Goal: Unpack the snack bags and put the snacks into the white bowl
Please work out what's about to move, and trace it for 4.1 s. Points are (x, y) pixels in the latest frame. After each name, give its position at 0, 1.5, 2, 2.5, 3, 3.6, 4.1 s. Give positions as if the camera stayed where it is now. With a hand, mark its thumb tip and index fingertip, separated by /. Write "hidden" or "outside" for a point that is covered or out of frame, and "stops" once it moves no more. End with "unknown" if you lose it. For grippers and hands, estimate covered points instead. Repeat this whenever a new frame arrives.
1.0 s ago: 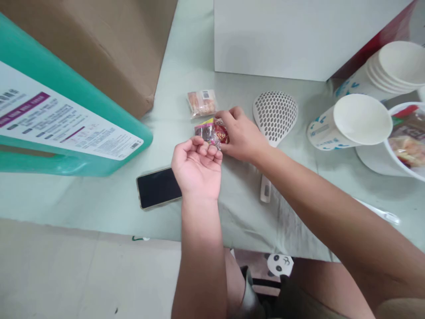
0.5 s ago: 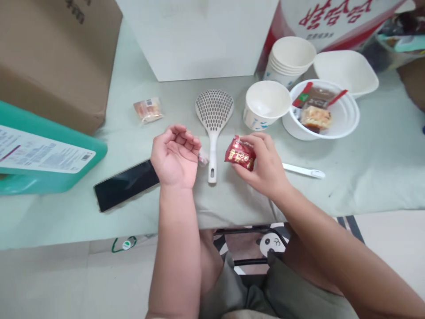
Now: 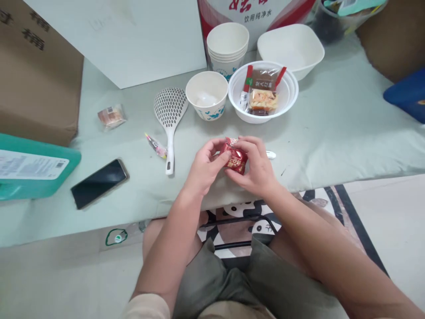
clear plastic wrap: (235, 157) (217, 149) (216, 149) (215, 146) (203, 146) (223, 155) (226, 163)
white utility knife: (271, 155) (228, 165) (226, 168) (231, 178) (249, 159) (246, 153) (238, 143)
cream snack packet with red lettering: (235, 157) (217, 148) (217, 148) (215, 146) (204, 145) (223, 155) (225, 163)
left hand: (232, 152)/(228, 143) (210, 132)/(221, 133) (207, 134)/(215, 131) (203, 132)/(212, 130) (189, 135)/(201, 129) (218, 144)/(227, 135) (225, 147)/(240, 141)
right hand: (228, 168)/(232, 145) (218, 158)/(220, 172) (215, 158)/(221, 173) (220, 170)/(224, 185) (237, 160)/(239, 171) (242, 156)/(241, 150) (231, 162)/(225, 160)

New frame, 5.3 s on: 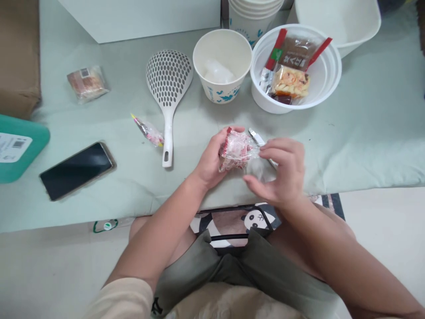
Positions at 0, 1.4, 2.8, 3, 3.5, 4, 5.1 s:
clear plastic wrap: (240, 152) (247, 130) (220, 145) (213, 145) (209, 142) (214, 141) (229, 156)
cream snack packet with red lettering: (234, 150) (234, 134) (222, 140) (211, 135) (206, 134) (212, 133) (232, 158)
red and white snack packet: hidden hidden (220, 150) (208, 144) (203, 140) (208, 139) (226, 165)
left hand: (228, 123)/(242, 131) (225, 135)/(221, 115) (210, 118)/(224, 116) (193, 114)/(209, 104) (187, 112)/(200, 107) (193, 110)/(205, 103) (224, 119)/(237, 131)
right hand: (241, 174)/(254, 157) (294, 149)/(294, 152) (243, 162)/(238, 165) (239, 167)/(235, 173) (243, 166)/(238, 168) (231, 170)/(227, 177) (229, 167)/(228, 159)

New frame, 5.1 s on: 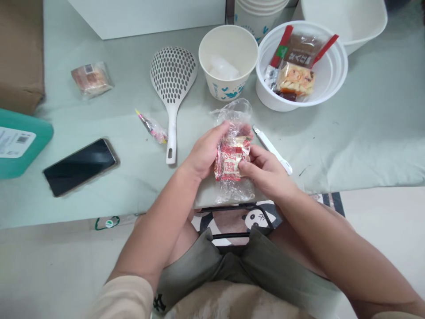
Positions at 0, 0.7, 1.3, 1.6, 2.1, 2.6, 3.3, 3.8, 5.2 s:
clear plastic wrap: (234, 152) (228, 162) (256, 140) (253, 129) (232, 121) (237, 127) (227, 131) (232, 132) (249, 145)
cream snack packet with red lettering: (237, 155) (233, 164) (257, 142) (254, 142) (231, 134) (236, 137) (223, 129) (219, 127) (232, 142)
red and white snack packet: (230, 162) (230, 172) (250, 148) (249, 148) hidden hidden (218, 137) (211, 136) (220, 148)
small red checkered candy packet: (219, 162) (220, 176) (238, 151) hidden hidden hidden hidden hidden (213, 156)
left hand: (230, 116)/(242, 128) (215, 104)/(213, 122) (229, 142)/(230, 139) (245, 156)/(244, 141) (224, 128)/(233, 121) (226, 146)/(236, 123) (234, 138)/(223, 119) (222, 135)/(219, 116) (225, 123)/(224, 128)
right hand: (234, 164)/(232, 156) (236, 172)/(232, 165) (254, 151)/(252, 138) unknown

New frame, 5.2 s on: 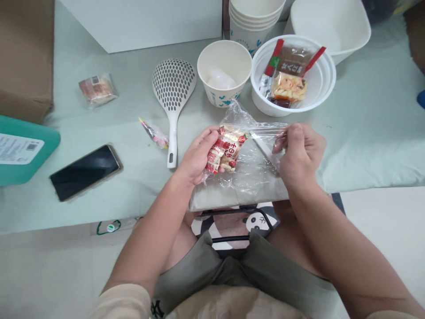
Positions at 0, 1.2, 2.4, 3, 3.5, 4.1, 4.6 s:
clear plastic wrap: (246, 149) (242, 141) (236, 136) (233, 135) (228, 136) (225, 140) (225, 140)
cream snack packet with red lettering: (230, 147) (239, 142) (233, 146) stops
red and white snack packet: (218, 152) (232, 152) (224, 163) stops
small red checkered candy packet: (212, 160) (225, 147) (211, 154) (212, 150) (213, 151) (213, 151) (212, 158)
left hand: (223, 129)/(222, 134) (238, 164)/(233, 120) (190, 152)/(192, 146) (213, 141)/(214, 121) (206, 144)/(201, 115) (193, 166)/(213, 151) (210, 161)/(219, 153)
right hand: (293, 121)/(275, 141) (240, 155)/(248, 133) (238, 160)/(241, 142) (237, 158)/(240, 137) (239, 156)/(241, 131) (241, 158)/(239, 138) (232, 160)/(238, 140)

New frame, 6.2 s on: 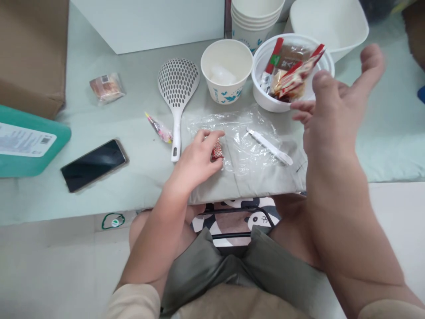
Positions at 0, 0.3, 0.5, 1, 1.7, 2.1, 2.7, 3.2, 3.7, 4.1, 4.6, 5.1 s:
clear plastic wrap: (242, 142) (242, 142) (242, 142) (242, 142) (242, 142) (242, 142) (242, 142) (242, 142) (233, 151) (232, 159) (232, 153) (229, 124)
red and white snack packet: (291, 82) (279, 82) stops
small red checkered candy packet: (217, 149) (217, 143) (216, 142) (214, 146) (227, 135) (266, 99) (263, 80) stops
left hand: (215, 157)/(223, 136) (217, 152)/(221, 130) (217, 152)/(220, 130) (217, 159)/(219, 133) (223, 167)/(218, 117) (222, 168)/(220, 123) (222, 167)/(221, 126) (220, 152)/(220, 127) (211, 156)/(215, 131) (207, 171)/(224, 158) (204, 145)/(208, 123) (202, 120)/(203, 130)
right hand: (315, 87)/(353, 50) (299, 98)/(286, 80) (230, 140)/(220, 128) (219, 160)/(206, 156) (228, 152)/(216, 147) (267, 115)/(265, 92) (290, 91)/(300, 68) (255, 118)/(253, 113) (248, 133)/(242, 124) (238, 140)/(233, 130) (244, 131)/(236, 119) (260, 106)/(258, 97)

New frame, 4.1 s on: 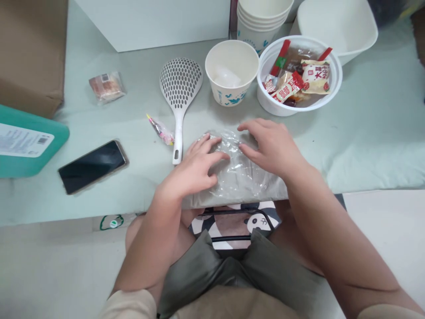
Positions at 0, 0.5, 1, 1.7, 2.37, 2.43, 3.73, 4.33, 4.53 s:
clear plastic wrap: (236, 163) (236, 157) (234, 128) (216, 129) (225, 110) (227, 102) (224, 129) (223, 123) (223, 123)
left hand: (209, 175)/(227, 161) (207, 148)/(212, 127) (206, 123)/(207, 134) (156, 101)/(181, 131) unknown
right hand: (242, 144)/(237, 133) (249, 135)/(241, 122) (266, 110)/(264, 100) (246, 129)/(243, 130) (277, 107)/(274, 117) (284, 103)/(278, 116) (252, 140)/(260, 105) (260, 122)/(267, 111) (258, 123)/(268, 107)

